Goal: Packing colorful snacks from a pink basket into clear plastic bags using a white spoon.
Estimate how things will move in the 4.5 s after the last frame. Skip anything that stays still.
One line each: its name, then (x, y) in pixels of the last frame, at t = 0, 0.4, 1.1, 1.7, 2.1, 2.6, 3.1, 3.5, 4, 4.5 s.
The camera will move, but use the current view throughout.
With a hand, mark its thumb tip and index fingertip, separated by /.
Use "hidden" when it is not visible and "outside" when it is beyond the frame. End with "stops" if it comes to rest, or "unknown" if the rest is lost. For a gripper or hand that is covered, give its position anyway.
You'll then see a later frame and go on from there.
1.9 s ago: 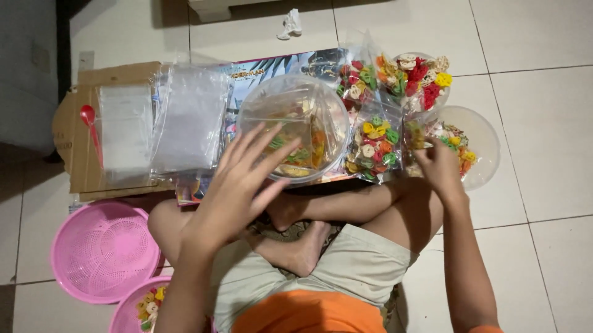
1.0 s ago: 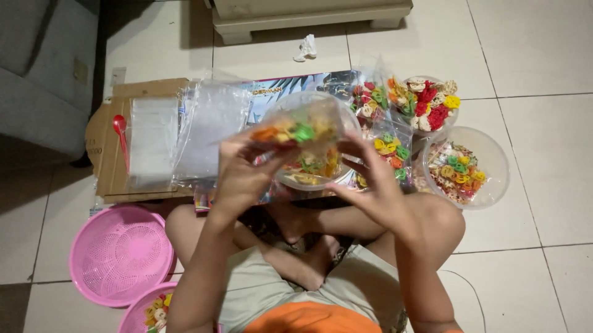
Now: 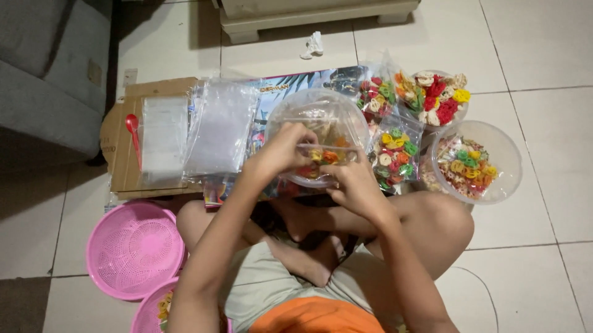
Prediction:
clear bag of colorful snacks: (395, 155) (395, 155) (395, 155) (395, 155) (403, 150) (336, 143) (316, 142) (320, 144) (317, 147) hidden
clear bag of colorful snacks: hidden hidden hidden hidden hidden (396, 132) (396, 132) (396, 132) (449, 105) (331, 140)
left hand: (314, 168)/(319, 148) (299, 176)/(304, 155) (306, 161)/(320, 147) (309, 151)/(318, 107) (293, 134)/(315, 96) (339, 161)/(338, 107) (319, 157)/(324, 118) (324, 153)/(325, 118) (321, 140)/(328, 110) (325, 137)/(327, 103)
right hand: (330, 193)/(325, 178) (331, 193)/(330, 181) (328, 198)/(324, 178) (414, 155)/(424, 160) (418, 153)/(423, 150) (351, 172)/(362, 132) (398, 122)/(402, 110) (402, 151)/(419, 151) (470, 111)/(479, 92) (330, 126)/(367, 64)

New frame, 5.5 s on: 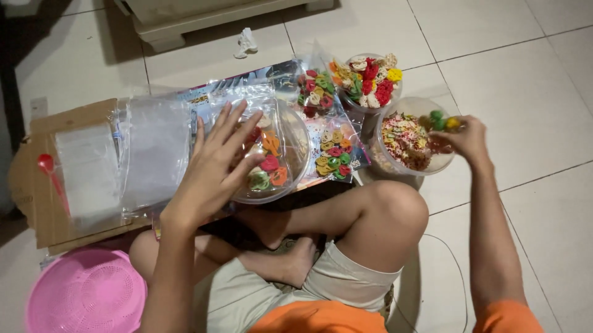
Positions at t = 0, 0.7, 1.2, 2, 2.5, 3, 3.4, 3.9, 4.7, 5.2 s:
clear bag of yellow, green and orange snacks: (439, 127) (257, 156) (267, 150) (271, 155) hidden hidden hidden hidden hidden hidden
clear bag of colorful snacks: (334, 151) (334, 151) (334, 151) (367, 115) (239, 166) (259, 161) (258, 153) stops
clear bag of orange, yellow and green snacks: (345, 79) (345, 79) (345, 79) (345, 79) (345, 79) (345, 79) (345, 79) (345, 79) (338, 74) (348, 26)
clear bag of red, green and yellow snacks: (316, 91) (316, 91) (316, 91) (316, 91) (316, 91) (316, 91) (316, 91) (310, 90) (323, 119) (323, 119)
left hand: (262, 156)/(260, 115) (248, 142)/(213, 92) (255, 151)/(263, 120) (261, 156)/(265, 125) (211, 136)/(204, 99) (262, 143)/(250, 116) (261, 142)/(248, 108) (249, 152)/(249, 119) (210, 171)/(209, 135) (221, 169)/(169, 105)
right hand: (434, 135)/(446, 128) (315, 127)/(314, 95) (345, 153)/(362, 151) (380, 108)/(404, 70) (255, 143)/(274, 78) (264, 139)/(265, 117) (332, 94)/(344, 66) (305, 111)/(322, 96) (347, 82)/(353, 74) (390, 23)/(381, 11)

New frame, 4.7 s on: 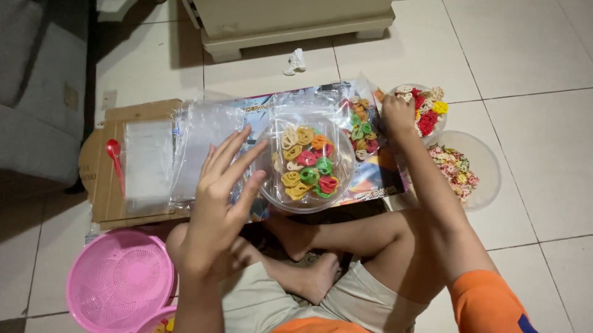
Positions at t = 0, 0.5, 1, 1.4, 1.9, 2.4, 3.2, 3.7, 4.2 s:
clear bag of colorful snacks: (308, 159) (308, 159) (308, 159) (308, 159) (308, 159) (308, 159) (308, 159) (308, 159) (315, 172)
clear bag of orange, yellow and green snacks: (382, 97) (413, 59) (237, 180) (272, 166) (253, 166) (254, 176) hidden hidden hidden
left hand: (266, 175)/(268, 143) (280, 175)/(245, 113) (250, 181)/(211, 126) (277, 170)/(268, 182) (274, 162)/(260, 150) (280, 167)/(254, 161) (268, 167)/(271, 157) (288, 159)/(263, 137) (301, 161)/(268, 142)
right hand: (385, 105)/(391, 97) (445, 56)/(439, 44) (272, 132)/(263, 94) (292, 161)/(292, 126) (291, 161)/(291, 126) (293, 162)/(293, 127) (293, 161)/(293, 127) (294, 166)/(293, 130) (306, 157)/(297, 121)

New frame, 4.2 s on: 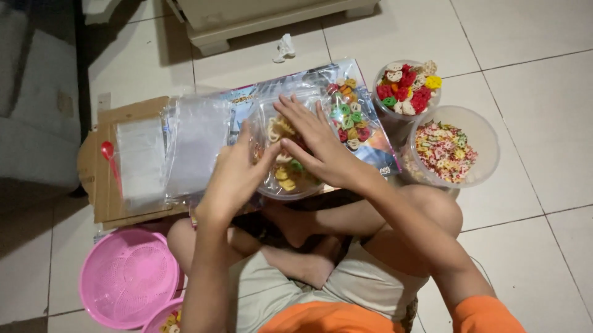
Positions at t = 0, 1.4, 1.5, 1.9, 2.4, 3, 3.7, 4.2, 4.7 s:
clear bag of colorful snacks: (289, 153) (267, 140) (267, 140) hidden hidden hidden hidden hidden hidden
clear bag of red, green and yellow snacks: (350, 120) (354, 105) (321, 115) (288, 133) (279, 142) (288, 178) stops
clear bag of red, orange and green snacks: (345, 91) (345, 91) (345, 91) (345, 91) (345, 91) (392, 71) (364, 104) (298, 123) (281, 134)
round clear plastic tub: (289, 150) (289, 150) (289, 150) (289, 150) (289, 150) (289, 150) (289, 150) (289, 150) (276, 166)
left hand: (278, 144)/(249, 129) (312, 185)/(301, 150) (304, 176)/(299, 153) (278, 172)/(271, 133) (300, 178)/(273, 131) (281, 178)/(258, 131) (336, 124)/(361, 28) (300, 104)/(334, 101) (300, 96)/(322, 102)
right hand: (286, 141)/(274, 104) (379, 114)/(403, 71) (347, 126)/(374, 72) (300, 152)/(311, 103) (354, 92)/(371, 97) (404, 86)/(427, 59) (342, 127)/(368, 103) (315, 174)/(345, 133) (304, 178)/(311, 149)

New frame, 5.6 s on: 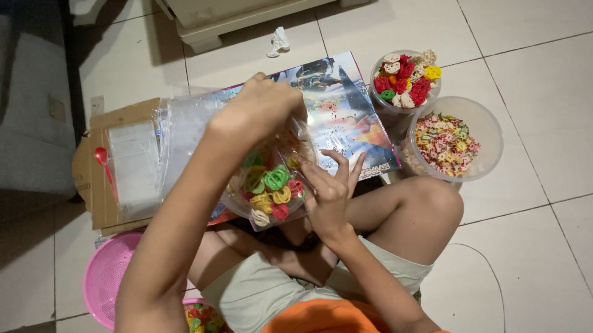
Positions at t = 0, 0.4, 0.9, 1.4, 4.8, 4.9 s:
clear bag of red, green and yellow snacks: (270, 185) (270, 185) (270, 185) (260, 196) (497, 215) (497, 215)
clear bag of red, orange and green snacks: (281, 143) (289, 151) (292, 150) hidden hidden hidden
round clear plastic tub: (271, 173) (274, 176) (272, 175) (268, 177) (488, 217) (488, 217)
pink basket of colorful snacks: (201, 320) (201, 320) (201, 320) (201, 320) hidden (167, 274)
left hand: (281, 123)/(295, 120) (302, 112)/(301, 117) (302, 123)/(304, 123) (290, 121)/(293, 123) unknown

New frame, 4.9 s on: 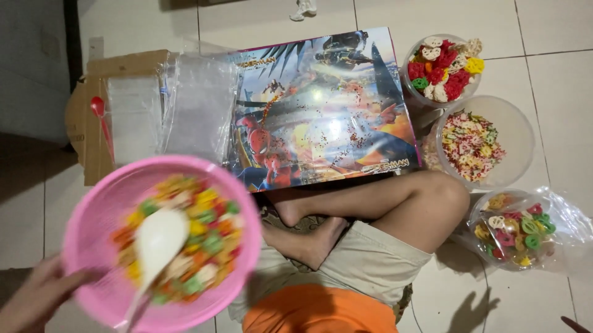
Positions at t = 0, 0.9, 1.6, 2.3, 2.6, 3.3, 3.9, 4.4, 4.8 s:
pink basket of colorful snacks: (161, 246) (311, 121) stops
white plastic spoon: (158, 250) (290, 121) stops
empty clear plastic bag: hidden (202, 117) (66, 178) (273, 208) (288, 208) (332, 203) (328, 198) (317, 194) (311, 215)
left hand: (98, 274)/(101, 262) (202, 170)/(201, 155) (82, 224)/(77, 216) (249, 234)/(256, 231) (242, 217)/(234, 195) (319, 237)/(325, 222) (319, 229)/(319, 219) (310, 217)/(305, 194) (308, 217)/(314, 193)

